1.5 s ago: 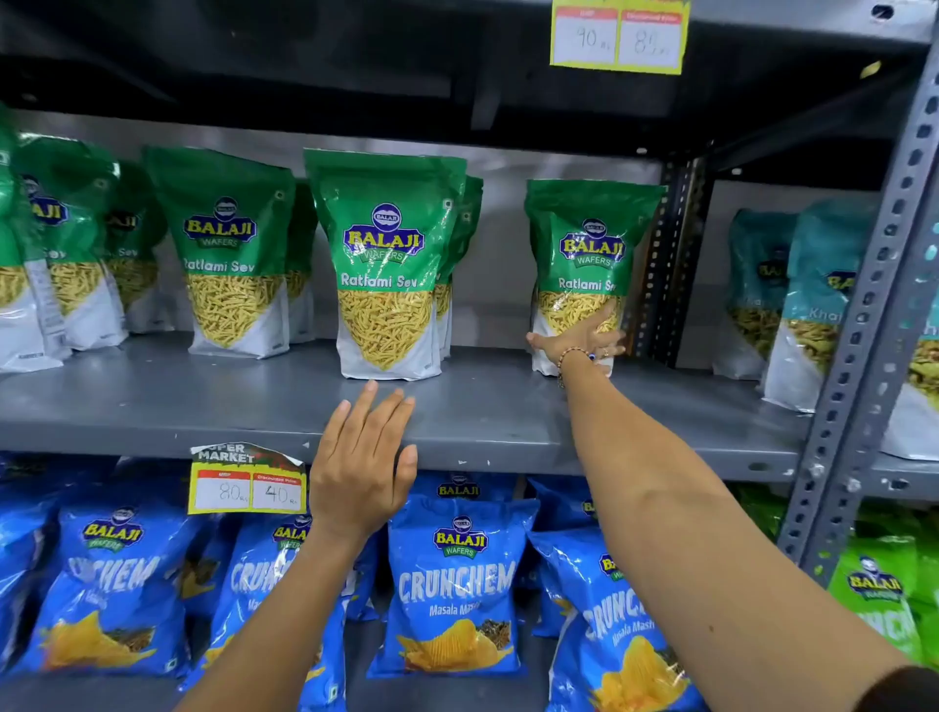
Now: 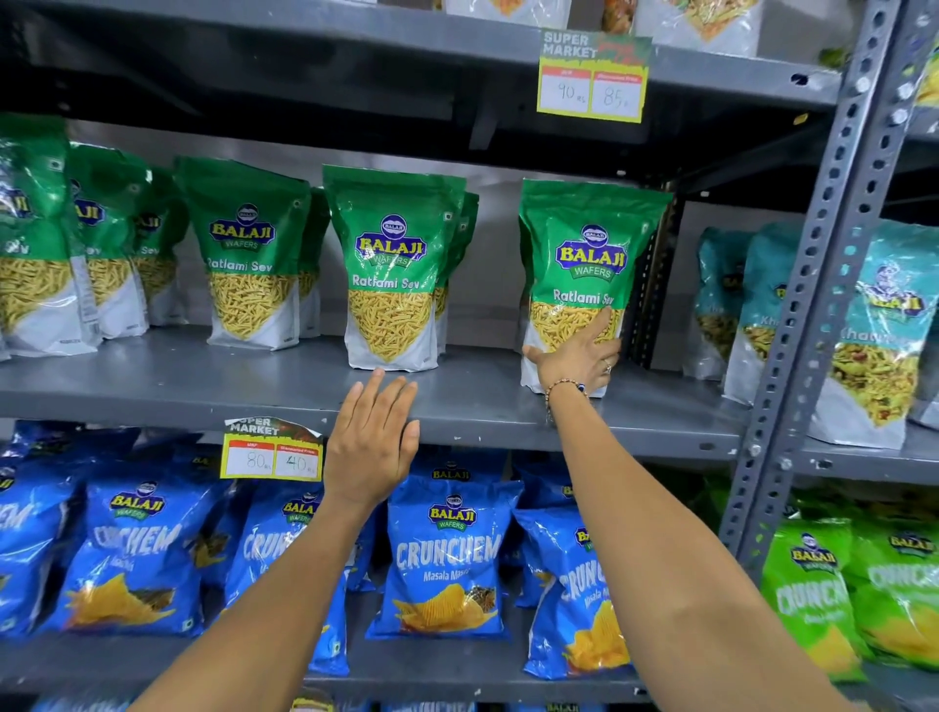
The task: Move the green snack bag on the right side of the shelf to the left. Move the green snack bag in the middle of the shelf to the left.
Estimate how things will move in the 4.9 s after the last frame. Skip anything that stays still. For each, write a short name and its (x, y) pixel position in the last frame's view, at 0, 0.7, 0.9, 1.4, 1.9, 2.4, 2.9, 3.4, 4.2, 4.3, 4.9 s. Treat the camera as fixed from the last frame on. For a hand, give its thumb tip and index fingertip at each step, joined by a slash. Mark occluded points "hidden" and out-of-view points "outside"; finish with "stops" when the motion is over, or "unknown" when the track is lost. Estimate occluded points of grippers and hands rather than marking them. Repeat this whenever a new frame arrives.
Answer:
green Balaji Ratlami Sev bag: (584, 285) (593, 285) (596, 286) (601, 285) (598, 285) (598, 285) (601, 286) (623, 300) stops
left hand: (411, 409)/(402, 384) (411, 411)/(401, 385) (411, 412)/(401, 385) (412, 412)/(401, 387) (412, 414)/(401, 387) (412, 413)/(401, 388) (416, 415)/(400, 390) (241, 394)/(230, 368) (205, 387)/(212, 359) (205, 387)/(212, 360) (201, 391)/(209, 367)
right hand: (525, 349)/(612, 314) (529, 357)/(627, 319) (532, 360)/(630, 320) (535, 364)/(639, 323) (536, 362)/(652, 332) (538, 361)/(630, 324) (534, 359)/(635, 330) (405, 314)/(441, 286) (340, 316)/(414, 287) (340, 320)/(413, 287) (325, 330)/(404, 293)

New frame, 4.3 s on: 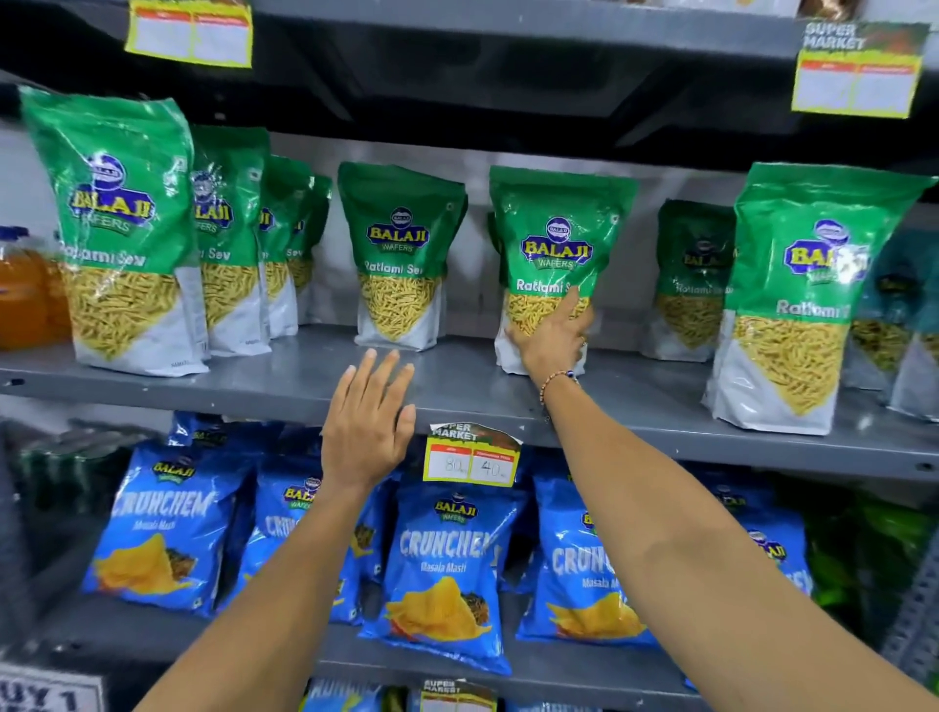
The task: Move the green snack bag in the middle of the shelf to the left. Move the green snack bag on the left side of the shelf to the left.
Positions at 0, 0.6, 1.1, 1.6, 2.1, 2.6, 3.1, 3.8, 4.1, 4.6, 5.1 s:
green Balaji Ratlami Sev bag: (555, 269) (567, 272) (579, 273) (579, 273) (593, 275) stops
green Balaji Ratlami Sev bag: (399, 257) (399, 257) (399, 257) (399, 257) (399, 257) (399, 257) (387, 251) (399, 257) (397, 256) (385, 257) (377, 254)
left hand: (406, 392)/(400, 365) (407, 396)/(398, 371) (410, 400)/(398, 376) (411, 400)/(397, 376) (284, 387)/(277, 364) (243, 381)/(248, 354) (245, 380)/(249, 348) (240, 380)/(248, 361) stops
right hand: (504, 324)/(577, 291) (514, 337)/(593, 299) (516, 349)/(603, 306) (514, 349)/(604, 305) (451, 316)/(506, 276) (357, 327)/(400, 288) (336, 293)/(407, 262) (372, 326)/(404, 263) (360, 325)/(403, 266) (337, 334)/(391, 268) (325, 346)/(381, 269)

